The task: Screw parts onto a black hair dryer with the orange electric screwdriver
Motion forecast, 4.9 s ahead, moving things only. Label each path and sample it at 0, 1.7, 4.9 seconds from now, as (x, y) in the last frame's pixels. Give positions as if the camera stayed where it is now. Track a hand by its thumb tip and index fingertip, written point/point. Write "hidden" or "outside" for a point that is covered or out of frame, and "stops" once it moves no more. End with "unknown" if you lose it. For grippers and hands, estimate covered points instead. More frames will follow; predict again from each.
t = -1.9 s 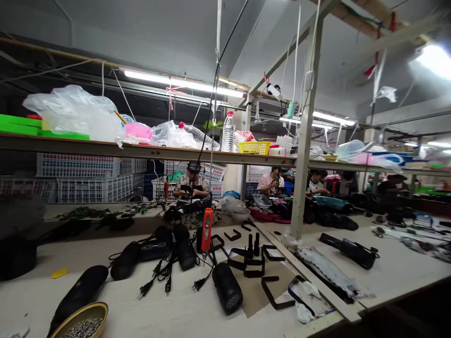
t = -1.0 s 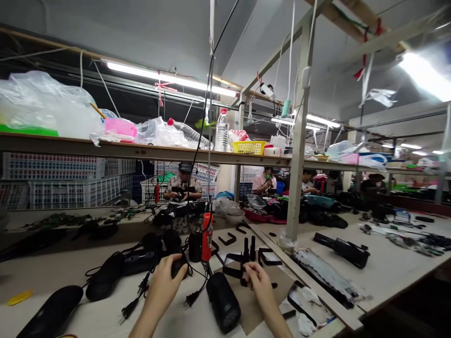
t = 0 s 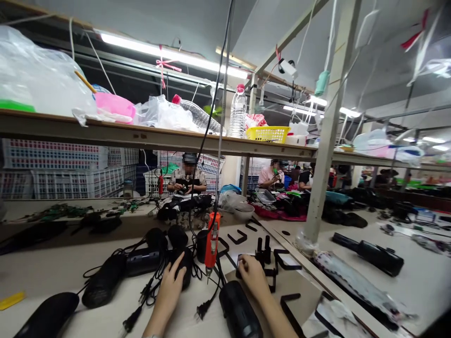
black cylindrical hair dryer: (181, 267) (126, 220) hidden
black U-shaped bracket: (241, 268) (259, 264) hidden
left hand: (180, 265)/(181, 255) (121, 237)/(101, 221) unknown
right hand: (241, 261)/(237, 259) (268, 251)/(256, 256) unknown

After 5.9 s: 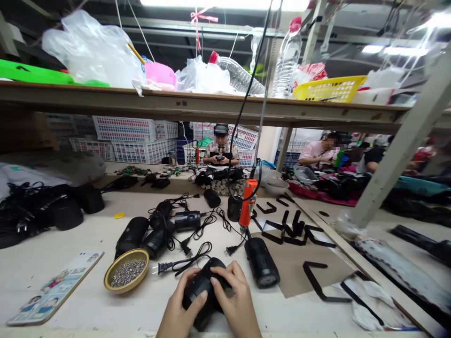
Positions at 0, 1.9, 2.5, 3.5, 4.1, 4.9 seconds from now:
black cylindrical hair dryer: (205, 289) (208, 292) (215, 286) hidden (212, 291) (209, 292)
black U-shaped bracket: (220, 284) (224, 287) (223, 287) hidden (228, 292) (226, 305)
orange electric screwdriver: (247, 204) (247, 204) (247, 204) (246, 205) (269, 231) (250, 242)
left hand: (203, 289)/(200, 272) (139, 259)/(141, 257) (209, 284)/(211, 289) unknown
right hand: (214, 278)/(209, 271) (215, 279)/(212, 273) (217, 279)/(212, 274) (264, 204)/(254, 209) (253, 226)/(252, 233) (230, 236)/(237, 225)

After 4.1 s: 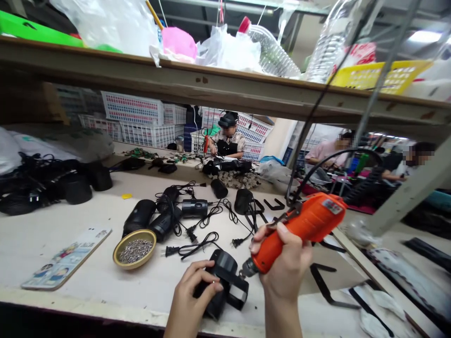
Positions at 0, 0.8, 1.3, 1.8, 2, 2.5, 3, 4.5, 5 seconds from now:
black U-shaped bracket: (235, 284) (234, 297) (236, 285) (236, 284) (237, 284) (236, 284) (234, 284) (237, 285) (237, 286)
orange electric screwdriver: (296, 232) (272, 240) (272, 227) (269, 225) (271, 226) (262, 224) (250, 217) (236, 209) (229, 206)
left hand: (218, 279)/(215, 287) (217, 281)/(218, 279) (223, 300)/(213, 258) (223, 301)/(220, 261) (222, 300)/(221, 262) (222, 299)/(221, 263) (220, 291)/(216, 258) (218, 292)/(218, 258) (218, 294)/(217, 260)
right hand: (276, 224)/(272, 231) (249, 232)/(255, 220) (248, 222)/(253, 212) (245, 221)/(251, 211) (249, 221)/(254, 212) (242, 219)/(241, 215) (228, 218)/(227, 216) (219, 212)/(216, 210) (213, 211)/(212, 211)

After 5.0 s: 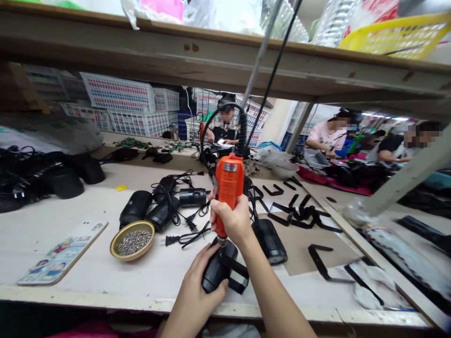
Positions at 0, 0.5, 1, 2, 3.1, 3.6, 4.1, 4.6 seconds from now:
black cylindrical hair dryer: (218, 267) (218, 267) (217, 266) (202, 267) (213, 289) (226, 267) (223, 269) (225, 270)
black U-shaped bracket: (238, 270) (239, 277) (238, 276) (225, 285) (237, 319) (228, 287) (244, 267) (245, 267)
orange electric screwdriver: (228, 194) (235, 196) (225, 202) (276, 193) stops
left hand: (219, 279)/(217, 247) (222, 278)/(214, 248) (222, 275)/(214, 248) (200, 265)/(193, 250) (221, 283)/(202, 248) (220, 260)/(220, 246) (221, 295)/(211, 247) (221, 300)/(216, 251)
right hand: (211, 200)/(210, 200) (214, 202)/(210, 200) (203, 221)/(207, 218) (230, 261)/(239, 238) (249, 274)/(242, 263) (236, 278)/(235, 272) (236, 258)/(239, 262) (236, 258)/(238, 260)

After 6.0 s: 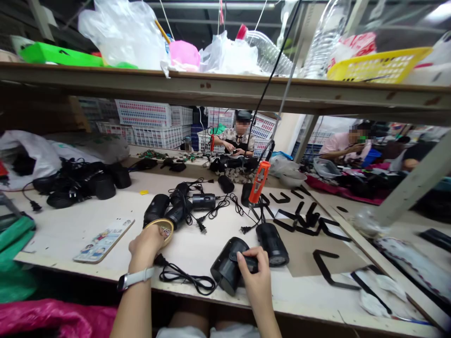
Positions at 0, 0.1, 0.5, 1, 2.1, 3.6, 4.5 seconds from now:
black cylindrical hair dryer: (229, 265) (229, 265) (229, 264) (232, 263) (231, 265) (232, 266) (216, 253)
black U-shaped bracket: (247, 264) (249, 264) (247, 263) (249, 260) (246, 270) (248, 274) (235, 250)
orange electric screwdriver: (259, 183) (259, 183) (259, 183) (259, 183) (263, 212) (266, 212) (277, 198)
left hand: (163, 233)/(162, 235) (161, 231)/(161, 232) (151, 221)/(153, 219) (222, 254)/(221, 252) (221, 263)/(220, 262) (231, 279)/(225, 249) (215, 255)/(206, 241)
right hand: (240, 252)/(244, 259) (240, 252)/(244, 259) (241, 252)/(243, 259) (246, 245)/(250, 245) (255, 201)/(247, 205) (248, 206)/(243, 214) (271, 198)/(276, 192)

